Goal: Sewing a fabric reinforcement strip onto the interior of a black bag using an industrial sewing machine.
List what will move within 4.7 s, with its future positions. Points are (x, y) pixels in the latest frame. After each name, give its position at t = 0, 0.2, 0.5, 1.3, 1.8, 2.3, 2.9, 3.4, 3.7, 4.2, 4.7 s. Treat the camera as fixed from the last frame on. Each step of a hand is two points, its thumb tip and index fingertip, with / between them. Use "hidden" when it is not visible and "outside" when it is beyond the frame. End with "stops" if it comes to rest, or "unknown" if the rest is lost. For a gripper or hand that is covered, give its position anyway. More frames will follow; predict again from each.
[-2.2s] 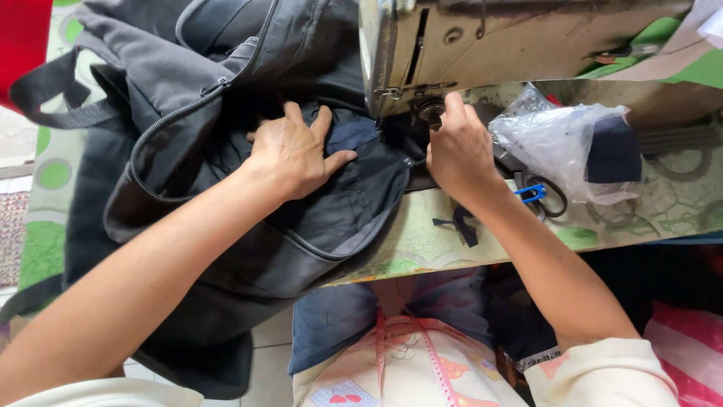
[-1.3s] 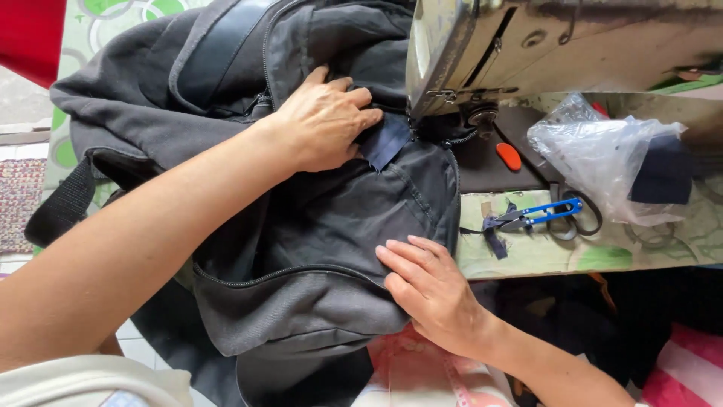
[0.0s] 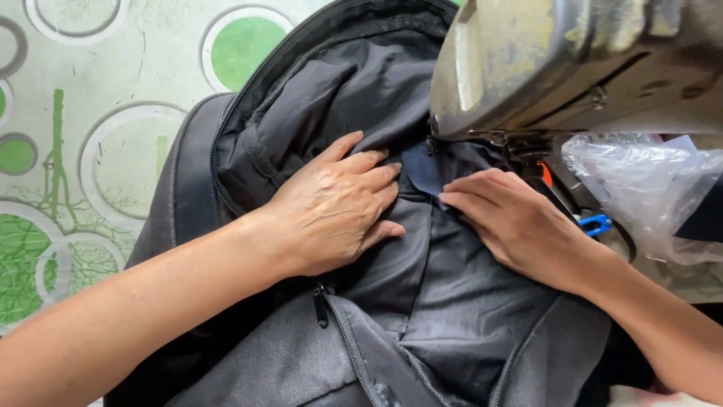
navy fabric strip: (425, 170) (424, 173) (421, 165) (412, 141) (411, 141) (427, 163) stops
left hand: (407, 233)/(388, 193) (400, 202)/(384, 202) (436, 183)/(425, 196) (404, 155)/(401, 157) (408, 153)/(400, 154) (408, 178)/(413, 171) (408, 182)/(426, 181) (415, 188)/(424, 181) (405, 176)/(413, 180) (418, 176)/(402, 202) (415, 187)/(404, 199)
right hand: (466, 215)/(443, 197) (483, 220)/(446, 203) (476, 219)/(443, 202) (462, 233)/(418, 205) (490, 221)/(425, 206) (443, 192)/(434, 160) (447, 171)/(432, 176) (442, 189)/(435, 171) (439, 183)/(435, 172) (450, 187)/(438, 186) (447, 195)/(432, 189)

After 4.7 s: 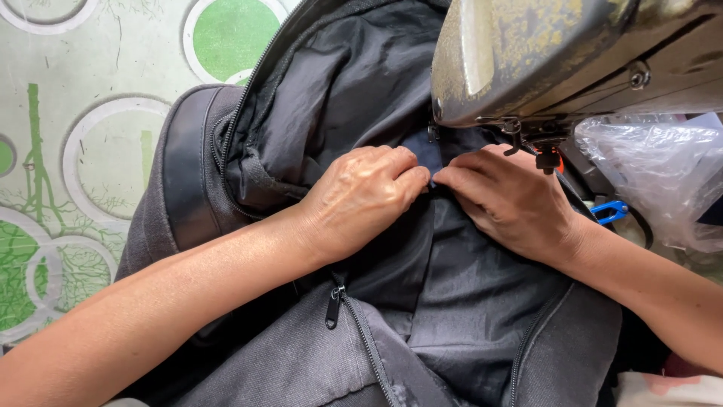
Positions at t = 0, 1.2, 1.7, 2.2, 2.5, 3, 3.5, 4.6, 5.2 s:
left hand: (418, 175)/(406, 188) (414, 158)/(405, 181) (402, 198)/(399, 211) (397, 220)/(405, 206) (399, 217)/(405, 200) (396, 197)/(403, 201) (404, 179)/(403, 203) (415, 182)/(408, 195) (414, 205)/(410, 203)
right hand: (452, 183)/(436, 177) (444, 169)/(436, 167) (443, 182)/(434, 176) (451, 192)/(434, 181) (459, 187)/(435, 183) (469, 177)/(436, 187) (468, 189)/(442, 183) (449, 183)/(444, 187) (471, 184)/(438, 180)

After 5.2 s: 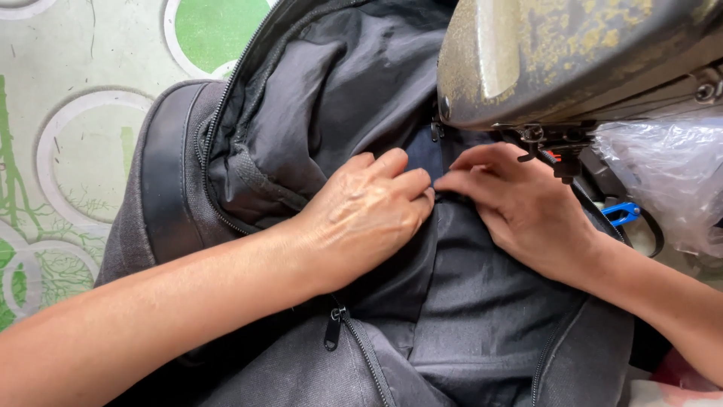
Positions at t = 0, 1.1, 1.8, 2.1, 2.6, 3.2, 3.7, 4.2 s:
left hand: (415, 208)/(410, 207) (406, 220)/(400, 223) (381, 213)/(376, 202) (385, 201)/(378, 191) (395, 202)/(391, 156) (391, 205)/(397, 179) (395, 185)/(391, 196) (420, 191)/(405, 211)
right hand: (476, 186)/(441, 183) (479, 198)/(433, 190) (480, 207)/(429, 189) (476, 210)/(427, 190) (465, 215)/(421, 196) (448, 222)/(418, 196) (459, 214)/(421, 189) (455, 228)/(433, 203)

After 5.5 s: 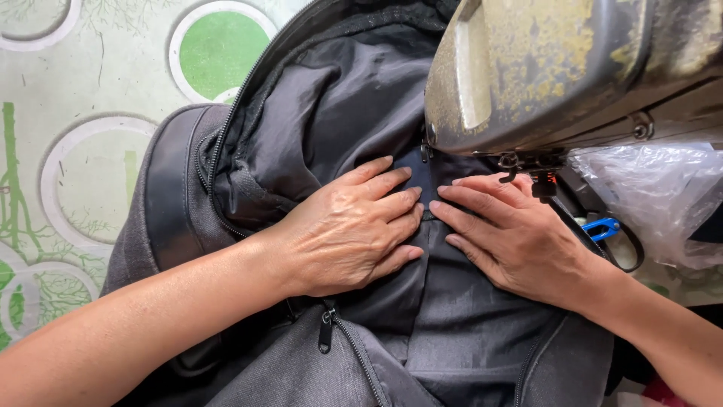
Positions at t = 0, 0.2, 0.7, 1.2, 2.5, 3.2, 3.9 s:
black backpack: (359, 260) (359, 257) (359, 255) (357, 249) (349, 216) (352, 207) (350, 208)
navy fabric strip: (419, 176) (418, 175) (417, 174) (414, 163) (408, 124) (411, 112) (410, 114)
left hand: (423, 254)/(421, 210) (423, 251)/(419, 211) (423, 247)/(418, 208) (421, 237)/(413, 202) (417, 197)/(396, 178) (418, 186)/(397, 164) (418, 187)/(396, 166)
right hand: (448, 236)/(433, 207) (445, 241)/(433, 206) (446, 235)/(432, 203) (447, 224)/(432, 192) (445, 185)/(432, 159) (445, 177)/(439, 145) (448, 176)/(439, 149)

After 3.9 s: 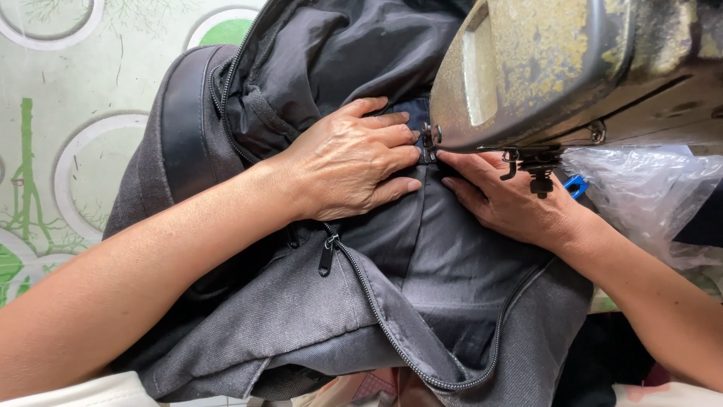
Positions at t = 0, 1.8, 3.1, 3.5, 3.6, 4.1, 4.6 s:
black backpack: (356, 206) (358, 210) (359, 216) (359, 230) (359, 234) (360, 240) (371, 243)
navy fabric strip: (415, 118) (412, 117) (415, 125) (413, 140) (414, 145) (416, 162) (433, 173)
left hand: (422, 186)/(401, 166) (420, 184)/(399, 165) (423, 201)/(405, 176) (423, 220)/(407, 190) (424, 224)/(409, 192) (423, 240)/(412, 204) (437, 245)/(426, 205)

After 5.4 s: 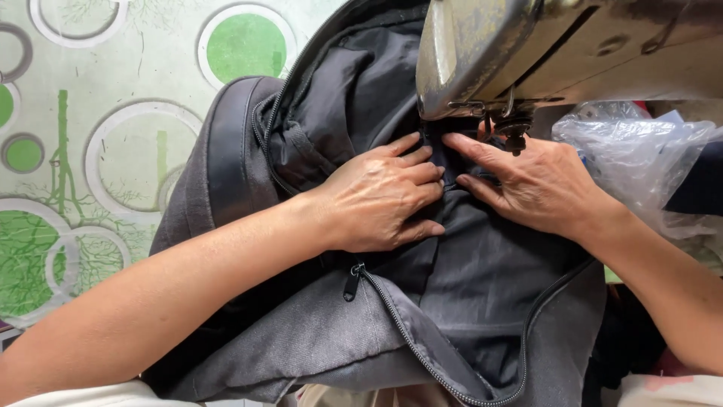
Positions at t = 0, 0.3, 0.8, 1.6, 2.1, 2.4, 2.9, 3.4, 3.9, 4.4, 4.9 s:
navy fabric strip: (441, 161) (434, 158) (423, 167) (423, 166) (428, 166) (431, 167) (432, 165) (432, 164) (449, 154) (455, 150) hidden
left hand: (444, 231)/(433, 195) (438, 234)/(441, 181) (426, 208)/(401, 155) (431, 205)/(413, 137) (437, 199)/(412, 150) (437, 199)/(412, 159) (434, 192)/(411, 150) (434, 198)/(412, 153) (435, 201)/(416, 178) (438, 190)/(427, 198) (415, 169)/(442, 162)
right hand: (463, 177)/(448, 132) (474, 171)/(452, 138) (436, 177)/(421, 151) (435, 178)/(423, 148) (441, 176)/(429, 143) (444, 178)/(434, 147) (444, 176)/(434, 145) (445, 178)/(432, 145) (489, 164)/(477, 152) (515, 202)/(489, 181) (591, 184)/(573, 175)

